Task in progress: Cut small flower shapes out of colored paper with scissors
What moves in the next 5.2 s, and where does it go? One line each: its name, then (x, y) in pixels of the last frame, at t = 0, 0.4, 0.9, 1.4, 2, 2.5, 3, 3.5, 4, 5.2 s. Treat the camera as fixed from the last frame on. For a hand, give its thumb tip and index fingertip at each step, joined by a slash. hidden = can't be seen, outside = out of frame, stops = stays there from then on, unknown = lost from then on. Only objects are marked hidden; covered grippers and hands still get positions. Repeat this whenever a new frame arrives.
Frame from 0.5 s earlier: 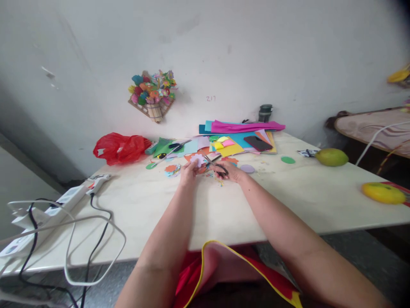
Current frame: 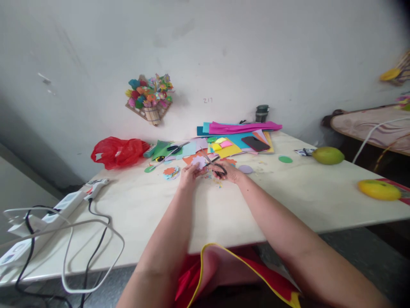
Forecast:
black-handled scissors: (214, 165) (214, 165) (214, 166) (216, 161) (216, 160) (218, 158) (216, 160) stops
lilac paper flower: (200, 162) (200, 162) (199, 162) (205, 168) (207, 170) (206, 170) (208, 172) (206, 171) (203, 169) (202, 164)
left hand: (201, 162)/(199, 164) (203, 163)/(200, 164) (203, 162)/(200, 164) (207, 166)/(206, 169) (208, 167)/(204, 171) (208, 167)/(204, 171) (211, 170)/(206, 172) (209, 168)/(203, 172) (207, 166)/(204, 166) (199, 159)/(202, 163)
right hand: (206, 168)/(211, 171) (205, 168)/(210, 171) (205, 170)/(209, 172) (208, 166)/(213, 163) (212, 166)/(213, 160) (211, 163)/(215, 158) (210, 166)/(212, 159) (211, 166)/(211, 158) (210, 166)/(212, 159) (206, 166)/(212, 162)

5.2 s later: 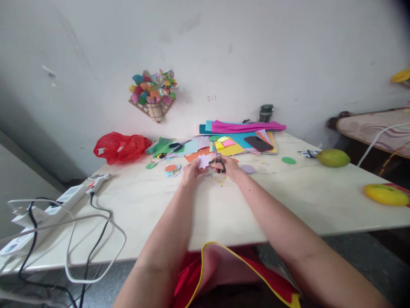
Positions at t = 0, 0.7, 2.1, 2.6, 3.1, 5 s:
lilac paper flower: (204, 162) (206, 162) (207, 162) (183, 150) (167, 165) (170, 169)
left hand: (201, 157)/(204, 161) (206, 158)/(207, 166) (208, 162)/(203, 167) (183, 150)/(180, 154) (166, 164)/(165, 165) (192, 168)/(192, 168)
right hand: (208, 164)/(214, 161) (210, 156)/(216, 158) (211, 163)/(215, 157) (213, 163)/(216, 158) (210, 163)/(216, 160) (210, 165)/(214, 163)

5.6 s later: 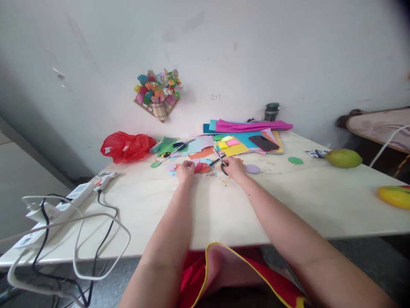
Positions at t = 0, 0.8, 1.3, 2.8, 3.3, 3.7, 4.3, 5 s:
black-handled scissors: (221, 160) (221, 162) (220, 165) hidden (220, 173) stops
red paper circle: (201, 168) (201, 168) (201, 168) (202, 160) (202, 159) (202, 159) (204, 155) (199, 160)
left hand: (192, 164)/(194, 163) (196, 167)/(196, 163) (196, 170)/(195, 166) (200, 171)/(197, 166) (202, 170)/(198, 164) (202, 170)/(199, 165) (204, 170)/(198, 158) (195, 164)/(199, 162)
right hand: (218, 167)/(222, 163) (223, 169)/(224, 165) (223, 172)/(224, 171) (202, 165)/(201, 160) (205, 161)/(201, 154) unknown

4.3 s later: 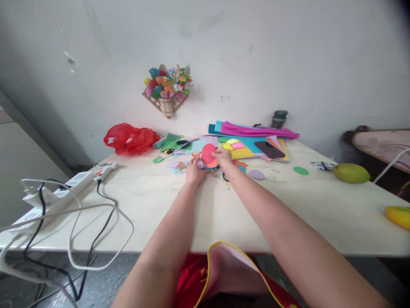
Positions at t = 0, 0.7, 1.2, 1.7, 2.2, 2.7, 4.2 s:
lilac paper circle: (201, 163) hidden hidden hidden (212, 160) (211, 167) hidden
red paper circle: (209, 155) (204, 160) (203, 160) (202, 161) (204, 163) (205, 166) hidden
blue paper circle: hidden hidden hidden hidden hidden (209, 176) (212, 167)
left hand: (207, 171)/(202, 157) (199, 164)/(203, 162) (199, 165)/(202, 163) (200, 165)/(202, 162) (199, 171)/(204, 161) (198, 171)/(201, 160) (210, 172)/(204, 165)
right hand: (212, 153)/(212, 153) (213, 158)/(209, 161) (212, 169)/(211, 169) (213, 166)/(212, 167) (216, 163)/(216, 166) (219, 165)/(215, 163) (214, 172)/(210, 166)

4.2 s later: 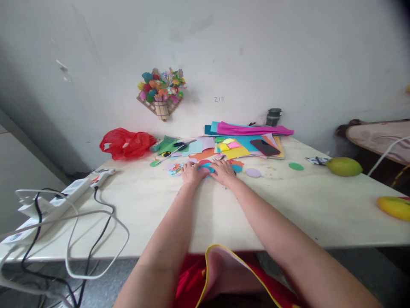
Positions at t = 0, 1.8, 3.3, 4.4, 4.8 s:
left hand: (207, 172)/(201, 166) (210, 163)/(203, 168) (209, 159)/(205, 166) (214, 165)/(209, 169) (214, 165)/(208, 169)
right hand: (211, 173)/(207, 167) (209, 158)/(214, 167) (209, 164)/(216, 168) unknown

